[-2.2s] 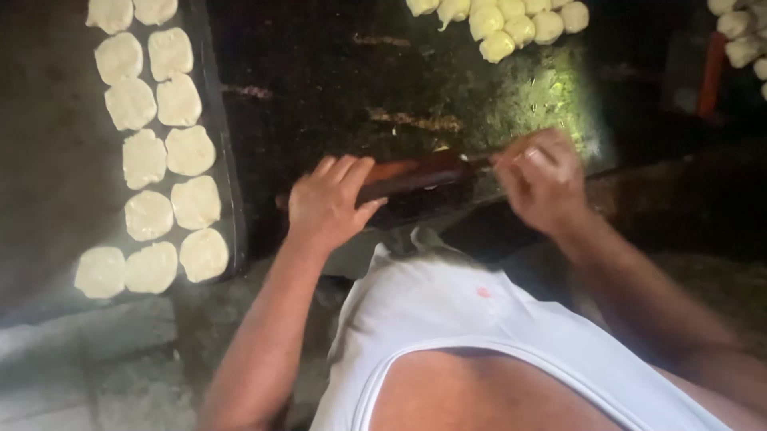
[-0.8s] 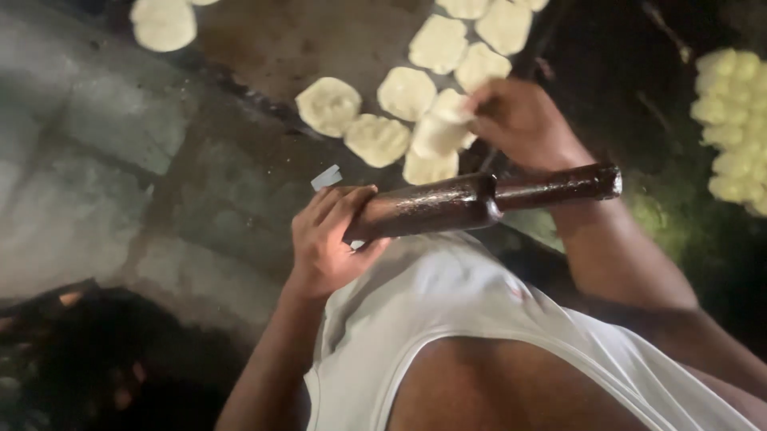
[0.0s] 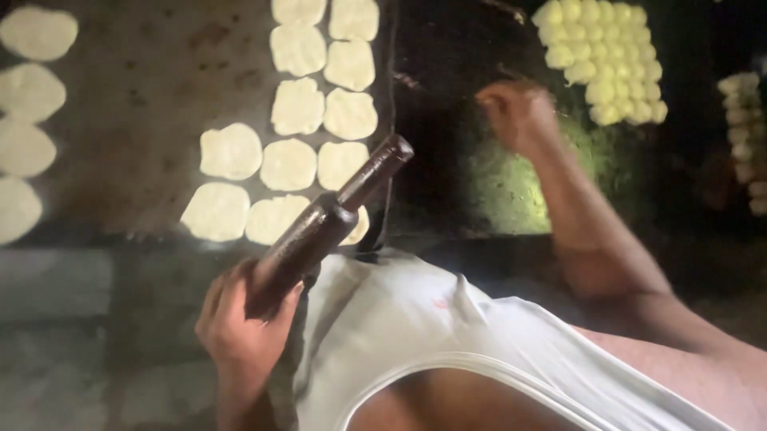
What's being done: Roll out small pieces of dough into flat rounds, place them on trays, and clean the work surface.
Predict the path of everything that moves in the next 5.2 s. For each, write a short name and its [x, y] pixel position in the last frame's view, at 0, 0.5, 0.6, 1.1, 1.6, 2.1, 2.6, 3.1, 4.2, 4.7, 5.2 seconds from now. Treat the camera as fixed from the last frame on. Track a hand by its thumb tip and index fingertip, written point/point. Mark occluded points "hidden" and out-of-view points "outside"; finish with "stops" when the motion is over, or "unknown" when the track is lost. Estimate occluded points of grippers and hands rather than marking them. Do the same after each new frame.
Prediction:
dark wooden rolling pin: [306, 245] [356, 177] [370, 168] [424, 159] [446, 156] [443, 231] [348, 266] [297, 301] [353, 236] [409, 171] [429, 153]
small dough piece: hidden [579, 83] [555, 147] [549, 166] [549, 166] [519, 162] [438, 190] [213, 142] stops
small dough piece: hidden hidden hidden hidden hidden hidden hidden hidden [554, 80] [468, 187] [454, 182]
left hand: [296, 282]/[256, 260] [349, 222]/[316, 197] [363, 211]/[329, 181] [403, 187]/[392, 151] [432, 167]/[408, 127] [408, 248]/[420, 201] [316, 301]/[283, 267] [282, 340]/[239, 312] [337, 275]/[302, 244] [386, 213]/[362, 177] [410, 151]/[390, 139]
right hand: [490, 104]/[483, 99] [574, 87]/[574, 81] [535, 162]/[529, 144] [488, 214]/[489, 198] [545, 121]/[544, 123] [514, 145]/[520, 138] [470, 159]/[464, 147] [301, 136]/[270, 129] [556, 91]/[561, 57] [460, 241]/[471, 192] [515, 106]/[514, 107]

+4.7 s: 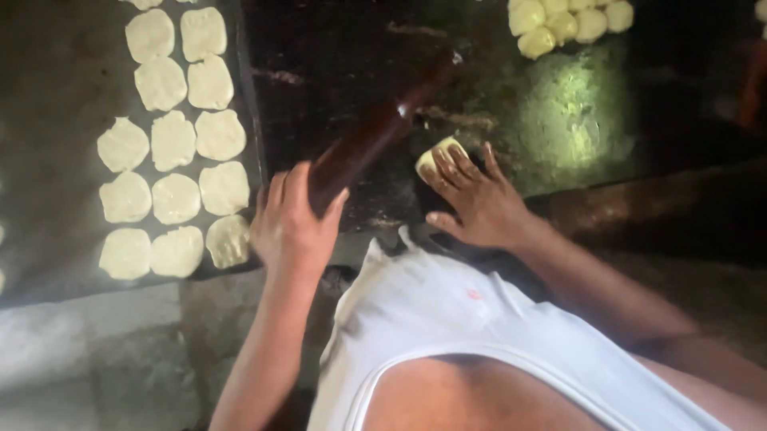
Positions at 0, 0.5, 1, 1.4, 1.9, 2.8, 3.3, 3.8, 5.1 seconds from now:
dark wooden rolling pin: [357, 150] [392, 127] [405, 201] [340, 258] [282, 285] [299, 236] [324, 175] [418, 192] [297, 256]
small dough piece: [439, 158] [423, 154] [441, 157] [467, 180] [151, 83] [88, 123] stops
small dough piece: hidden hidden hidden hidden hidden [537, 11] [479, 163] [449, 163] [418, 159]
left hand: [341, 196]/[306, 163] [369, 128]/[351, 119] [382, 226]/[386, 182] [314, 295]/[288, 254] [270, 320]/[229, 302] [288, 274]/[249, 249] [314, 223]/[273, 196] [400, 217]/[385, 176] [274, 292]/[235, 266]
right hand: [431, 215]/[435, 162] [478, 62]/[477, 63] [467, 134]/[466, 119] [479, 174]/[483, 162] [218, 70]/[198, 74] [547, 17]/outside [454, 215]/[473, 152] [507, 136]/[512, 137] [471, 131]/[470, 109]

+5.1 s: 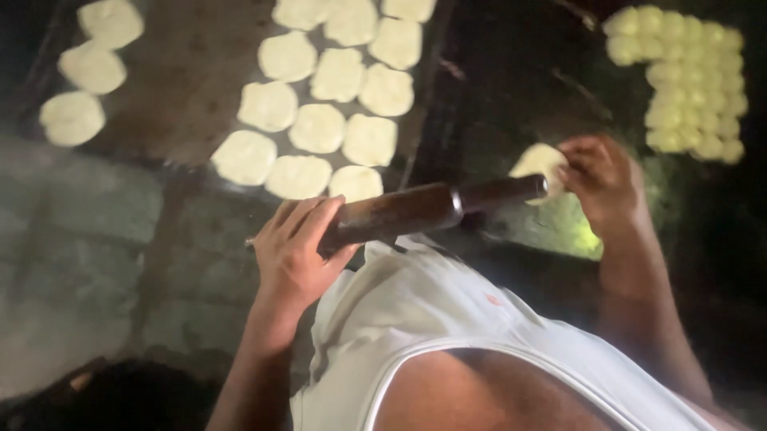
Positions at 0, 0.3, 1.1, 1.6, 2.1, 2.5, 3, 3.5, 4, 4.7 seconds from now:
dark wooden rolling pin: [393, 213] [331, 214] [317, 178] [299, 186] [355, 170] [433, 164] [459, 189] [418, 243] [304, 222] [274, 208]
small dough piece: [538, 170] [350, 8] outside stops
small dough piece: hidden hidden hidden [589, 67] [512, 194] [475, 195] [496, 176] [500, 203] [393, 53] hidden
left hand: [351, 239]/[341, 198] [298, 249]/[272, 208] [297, 214]/[269, 178] [291, 217]/[259, 190] [332, 204]/[309, 169] [400, 189]/[400, 147] [445, 200]/[446, 149] [375, 258]/[394, 214] [273, 258]/[247, 215] [259, 239]/[229, 205]
right hand: [561, 170]/[569, 151] outside outside [596, 68]/[604, 47] [511, 215]/[527, 172] [483, 225]/[489, 204] [549, 189]/[550, 185] [509, 197]/[514, 187] [419, 30]/[413, 14] [549, 11]/[541, 5]

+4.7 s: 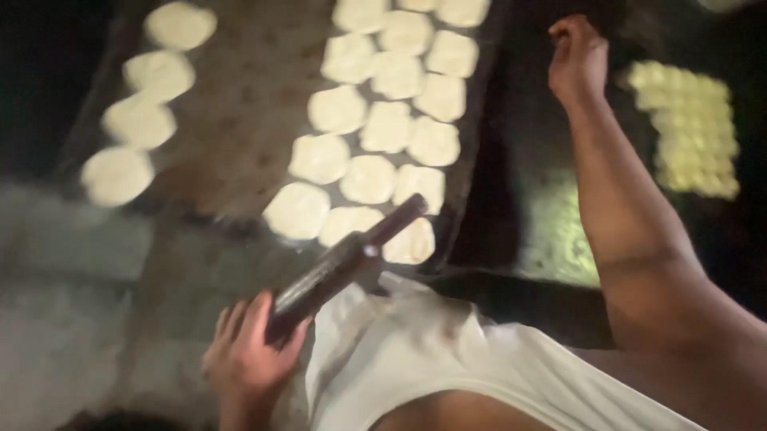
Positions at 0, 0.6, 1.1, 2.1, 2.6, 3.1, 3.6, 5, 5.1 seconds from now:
dark wooden rolling pin: [318, 285] [362, 255] [487, 208] [489, 287] [410, 342] [299, 420] [266, 406] [379, 256] [403, 243]
small dough piece: hidden [648, 189] [573, 259] [552, 251] [543, 254] [149, 296] [165, 316] [128, 296] [128, 296]
left hand: [306, 319]/[274, 291] [341, 291]/[317, 259] [453, 235]/[450, 201] [453, 294]/[482, 260] [362, 363]/[352, 329] outside outside [363, 297]/[333, 269] [378, 279]/[357, 248]
right hand: [573, 29]/[563, 24] [638, 201]/[649, 184] [518, 291]/[541, 250] [550, 240]/[562, 220] [556, 225]/[564, 207] [233, 266]/[197, 274] [227, 321]/[178, 285] [525, 266]/[514, 232] [517, 277]/[519, 235]

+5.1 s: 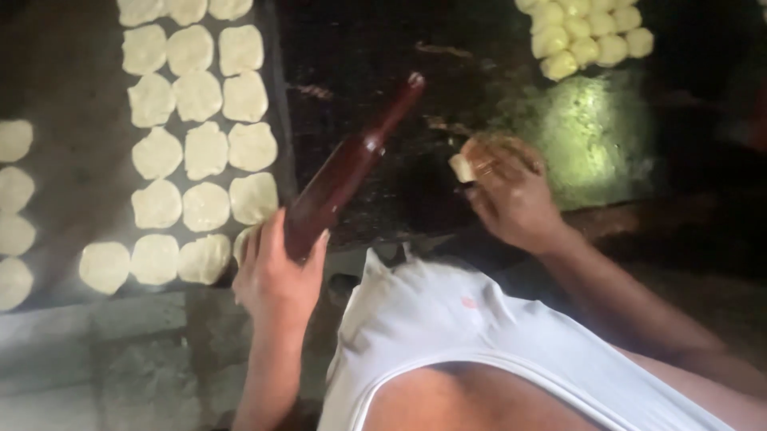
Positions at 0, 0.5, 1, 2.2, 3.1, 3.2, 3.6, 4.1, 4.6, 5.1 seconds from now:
dark wooden rolling pin: [332, 192] [419, 177] [417, 176] [226, 360] [272, 283] [266, 278] [302, 201] [398, 180] [393, 225] [283, 346]
small dough piece: [463, 168] [82, 348] stops
small dough piece: hidden hidden hidden hidden hidden [548, 55] [431, 208] [403, 229] [403, 229] [389, 267]
left hand: [321, 234]/[283, 209] [403, 200]/[386, 166] [394, 201]/[385, 161] [234, 400]/[183, 389] [275, 316]/[232, 299] [271, 313]/[229, 295] [291, 248]/[250, 224] [369, 184]/[355, 158] [367, 245]/[372, 207] [265, 377]/[228, 352]
right hand: [477, 195]/[462, 152] [501, 132]/[502, 131] [497, 133]/[493, 125] [134, 256]/[106, 265] outside [576, 61]/[595, 36] [439, 226]/[441, 181] [484, 149]/[485, 147] [480, 184]/[478, 175] [446, 216]/[440, 191]

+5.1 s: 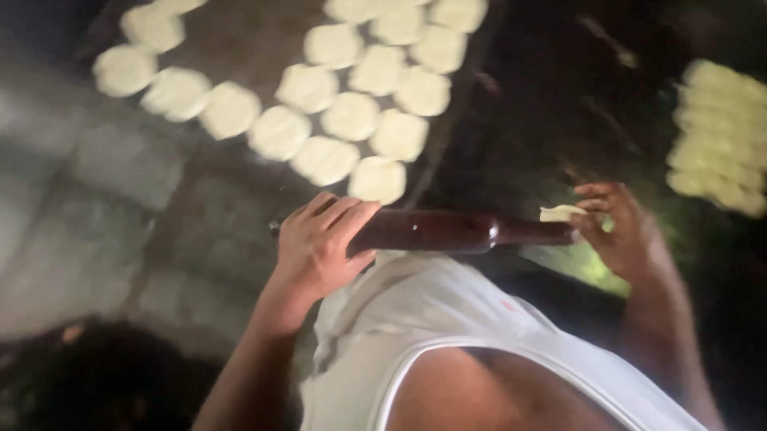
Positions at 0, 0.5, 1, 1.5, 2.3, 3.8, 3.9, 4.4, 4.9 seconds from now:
dark wooden rolling pin: [422, 230] [383, 253] [385, 242] [469, 209] [527, 240] [351, 267] [317, 274] [298, 263] [338, 249]
small dough piece: [561, 215] [318, 80] [253, 112] stops
small dough piece: [686, 182] [693, 191] [699, 199] [704, 205] [560, 231] [298, 144] [237, 64] [227, 97] [265, 87]
left hand: [374, 251]/[378, 204] [344, 281]/[323, 245] [365, 268]/[353, 236] [442, 228]/[437, 188] [490, 237]/[502, 198] [317, 293]/[281, 265] [291, 303]/[255, 273] [278, 297]/[241, 270] [330, 280]/[298, 249]
right hand: [572, 215]/[580, 193] [363, 102]/[344, 88] [589, 147]/[576, 137] [694, 219]/[703, 206] [617, 262]/[615, 258] [321, 119]/[316, 98] [263, 84]/[250, 60] [250, 115]/[229, 73] [570, 153]/[582, 148]

